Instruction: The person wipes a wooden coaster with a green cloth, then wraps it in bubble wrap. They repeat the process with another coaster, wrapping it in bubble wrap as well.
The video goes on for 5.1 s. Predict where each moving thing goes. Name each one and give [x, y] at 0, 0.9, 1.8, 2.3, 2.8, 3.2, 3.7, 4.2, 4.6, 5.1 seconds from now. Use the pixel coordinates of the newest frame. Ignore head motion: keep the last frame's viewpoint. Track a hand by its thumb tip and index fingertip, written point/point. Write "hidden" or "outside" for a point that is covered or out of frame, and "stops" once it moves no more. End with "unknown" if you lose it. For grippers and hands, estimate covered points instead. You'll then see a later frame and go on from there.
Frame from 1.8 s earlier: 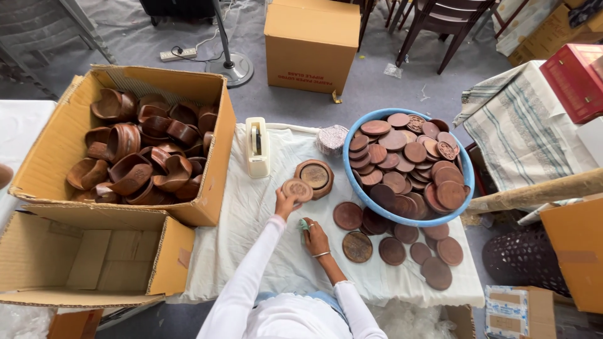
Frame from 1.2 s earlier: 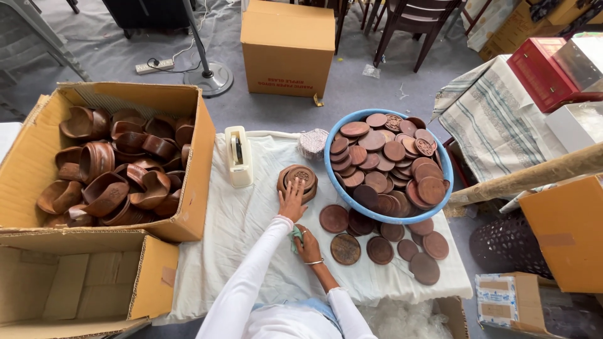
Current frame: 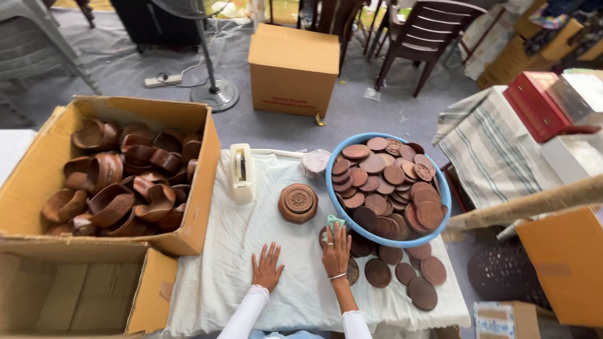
green cloth: [334, 226] [332, 242] stops
clear bubble wrap sheet: hidden hidden hidden hidden [539, 338] [273, 260] [288, 217] [271, 214] [260, 214] [272, 216]
left hand: [284, 262]/[279, 241] [268, 287]/[267, 266] [260, 294]/[254, 266] unknown
right hand: [326, 241]/[329, 224] [308, 284]/[318, 265] unknown

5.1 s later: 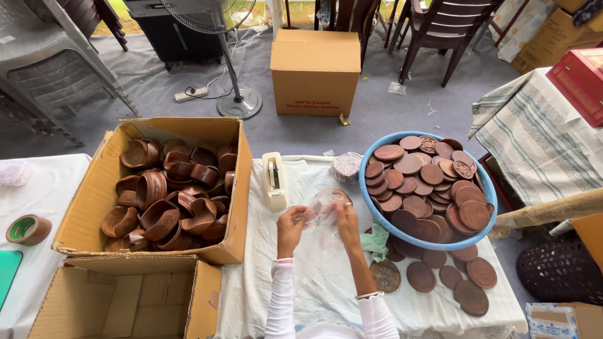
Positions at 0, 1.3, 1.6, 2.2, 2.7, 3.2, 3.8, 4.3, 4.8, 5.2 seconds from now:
clear bubble wrap sheet: [320, 217] [324, 222] [334, 227] [319, 231] [329, 235] [327, 246] [331, 253] stops
left hand: [311, 215]/[308, 207] [305, 213]/[296, 200] [330, 222]/[324, 213] [292, 209]/[293, 207] [315, 216]/[311, 219] [303, 210]/[301, 204] [313, 214]/[313, 212] [299, 206]/[302, 208] [305, 211]/[307, 213] [309, 213]/[305, 216]
right hand: [338, 202]/[331, 207] [339, 209]/[345, 206] [342, 209]/[351, 206] [333, 217]/[337, 213] [344, 203]/[349, 204] [328, 223]/[337, 209] [326, 228]/[335, 217] [324, 240]/[335, 231] [337, 212]/[335, 212] [358, 200]/[354, 198]

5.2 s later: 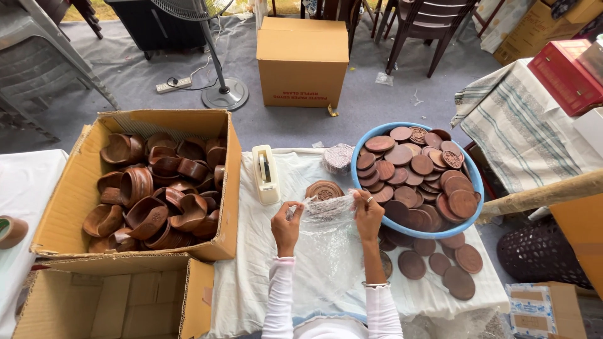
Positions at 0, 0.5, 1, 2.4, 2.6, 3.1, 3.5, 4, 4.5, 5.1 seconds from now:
clear bubble wrap sheet: [327, 243] [328, 243] [332, 244] [344, 264] [342, 265] [338, 258] [342, 264] [344, 262] [342, 259] [326, 246]
left hand: [305, 206]/[301, 208] [295, 201]/[294, 204] [299, 211]/[305, 199] [314, 205]/[316, 209] [316, 206]/[315, 210] [292, 203]/[297, 208] [328, 227]/[314, 210] [331, 231]/[340, 223] [336, 228]/[329, 210] [307, 218]/[307, 214]
right hand: [354, 191]/[350, 189] [351, 190]/[348, 191] [339, 195]/[338, 193] [328, 209]/[320, 206] [329, 213]/[326, 211] [338, 200]/[336, 202] [346, 197]/[343, 198] [345, 197]/[343, 198] [349, 197]/[347, 199] [350, 210]/[348, 208]

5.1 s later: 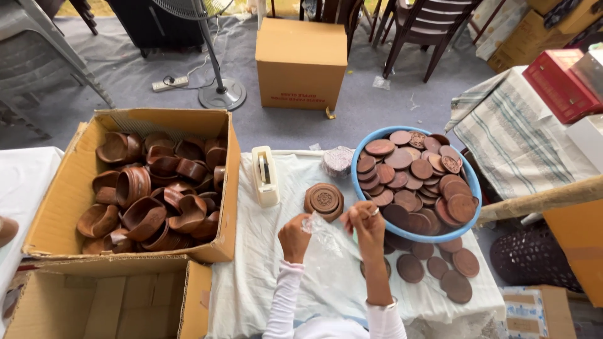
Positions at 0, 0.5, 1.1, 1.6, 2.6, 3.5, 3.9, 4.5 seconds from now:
clear bubble wrap sheet: [328, 247] [328, 251] [330, 251] [330, 262] [325, 267] [327, 267] [326, 264] [335, 251]
left hand: [309, 219]/[309, 215] [310, 219]/[307, 215] [312, 230]/[307, 227] [306, 251]/[304, 252] [301, 251]/[301, 253] [298, 255]/[298, 255] [298, 247]/[296, 248] [327, 224]/[321, 220]
right hand: [354, 211]/[352, 209] [383, 204]/[392, 198] [400, 209]/[401, 204] [448, 239]/[447, 237] [507, 264]/[513, 259] [583, 292]/[575, 284] [554, 276]/[548, 267] [347, 244]/[354, 201]

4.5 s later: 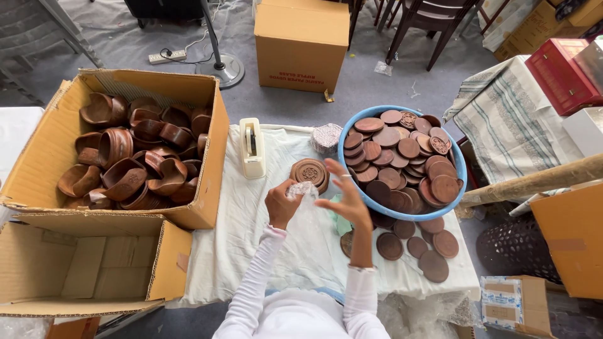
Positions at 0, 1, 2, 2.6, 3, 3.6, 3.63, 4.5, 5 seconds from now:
clear bubble wrap sheet: [307, 217] [291, 220] [293, 206] [303, 224] [308, 224] [323, 229] [324, 229] [458, 310] [458, 310]
left hand: [301, 190]/[296, 186] [274, 183]/[273, 182] [267, 188]/[277, 184] [289, 207]/[287, 202] [286, 194]/[285, 190] [292, 200]/[293, 196] [293, 199]/[294, 196] [329, 241]/[330, 238] [302, 249]/[304, 245]
right hand: [315, 205]/[326, 165] [332, 218]/[323, 218] [303, 193]/[314, 188] [310, 197]/[323, 189] [325, 193]/[319, 188] [357, 187]/[356, 177] [359, 187]/[358, 177] [406, 299]/[413, 293] [367, 330]/[369, 338]

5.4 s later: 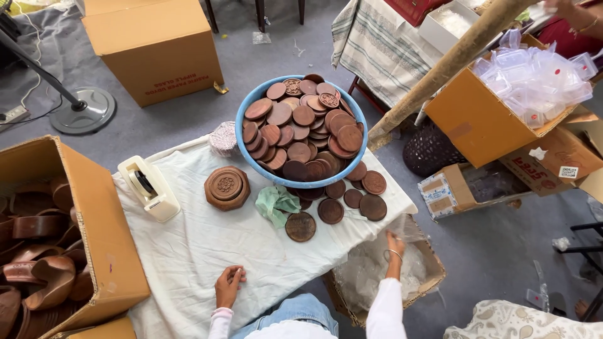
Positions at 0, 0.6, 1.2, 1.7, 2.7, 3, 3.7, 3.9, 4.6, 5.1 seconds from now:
crumpled bubble wrap sheet: hidden [413, 238] [333, 238] [328, 255] [240, 224] [231, 224] [239, 250] [234, 250] [241, 256] [243, 256]
left hand: [239, 268]/[241, 265] [255, 257]/[251, 251] [296, 224]/[304, 214] [289, 222]/[289, 216] [213, 183]/[204, 180] [200, 186]/[190, 187] [203, 205]/[205, 199] [206, 213]/[210, 199] [227, 230]/[208, 207] [221, 222]/[213, 209]
right hand: [386, 229]/[389, 230] [390, 202]/[392, 203] [309, 256]/[334, 241] [356, 239]/[365, 240] [302, 214]/[308, 192] [256, 193]/[253, 196] [243, 233]/[249, 226] [227, 249]/[228, 239] [236, 228]/[235, 218] [231, 230]/[234, 221]

